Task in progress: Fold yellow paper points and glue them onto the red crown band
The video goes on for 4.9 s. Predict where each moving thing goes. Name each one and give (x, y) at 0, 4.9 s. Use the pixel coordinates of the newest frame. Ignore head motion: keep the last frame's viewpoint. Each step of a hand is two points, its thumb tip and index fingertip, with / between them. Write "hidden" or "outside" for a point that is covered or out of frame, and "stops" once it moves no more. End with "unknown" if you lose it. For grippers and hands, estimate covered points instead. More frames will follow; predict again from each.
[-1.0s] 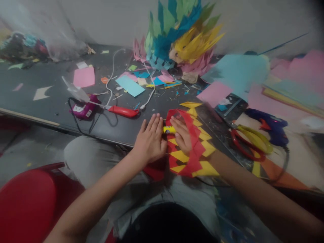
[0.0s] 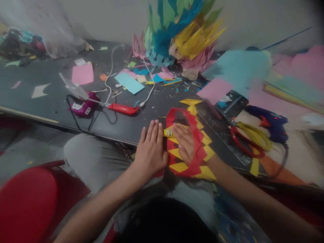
yellow glue stick: (167, 133) (151, 115)
left hand: (162, 150)/(161, 125) (149, 119)/(147, 115)

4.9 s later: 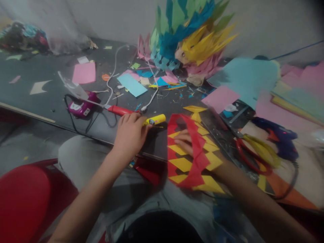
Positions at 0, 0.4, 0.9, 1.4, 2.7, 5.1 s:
left hand: (150, 126)/(148, 121) (149, 131)/(149, 124) (164, 149)/(164, 147) (168, 156)/(171, 152) (160, 136)/(157, 134) (180, 165)/(180, 164)

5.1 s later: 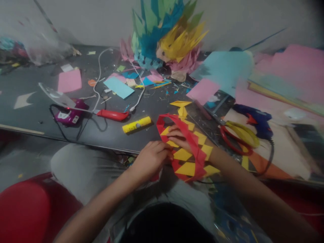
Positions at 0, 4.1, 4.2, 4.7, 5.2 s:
red and yellow paper crown: (185, 148) (200, 156) (200, 154) (205, 150) (210, 146)
left hand: (170, 157)/(171, 157) (171, 115)/(173, 115) (170, 114)/(173, 115) (142, 106)/(146, 115) (170, 114)/(172, 109)
right hand: (173, 137)/(167, 137) (187, 124)/(169, 120) (187, 121)/(171, 118) unknown

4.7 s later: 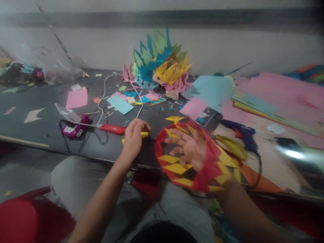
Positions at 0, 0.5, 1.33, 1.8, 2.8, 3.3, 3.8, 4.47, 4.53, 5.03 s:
red and yellow paper crown: (194, 162) (198, 158) (206, 164) (205, 159) (204, 147) (200, 143) (199, 142) (197, 143) (197, 143) (205, 153)
left hand: (139, 122)/(143, 130) (164, 129)/(166, 125) (175, 138)/(176, 142) (173, 137)/(175, 140) (170, 143)/(174, 142) (170, 143)/(174, 143) (171, 143)/(174, 143) (171, 142)/(174, 142) (172, 142)/(175, 141) (172, 141)/(174, 145)

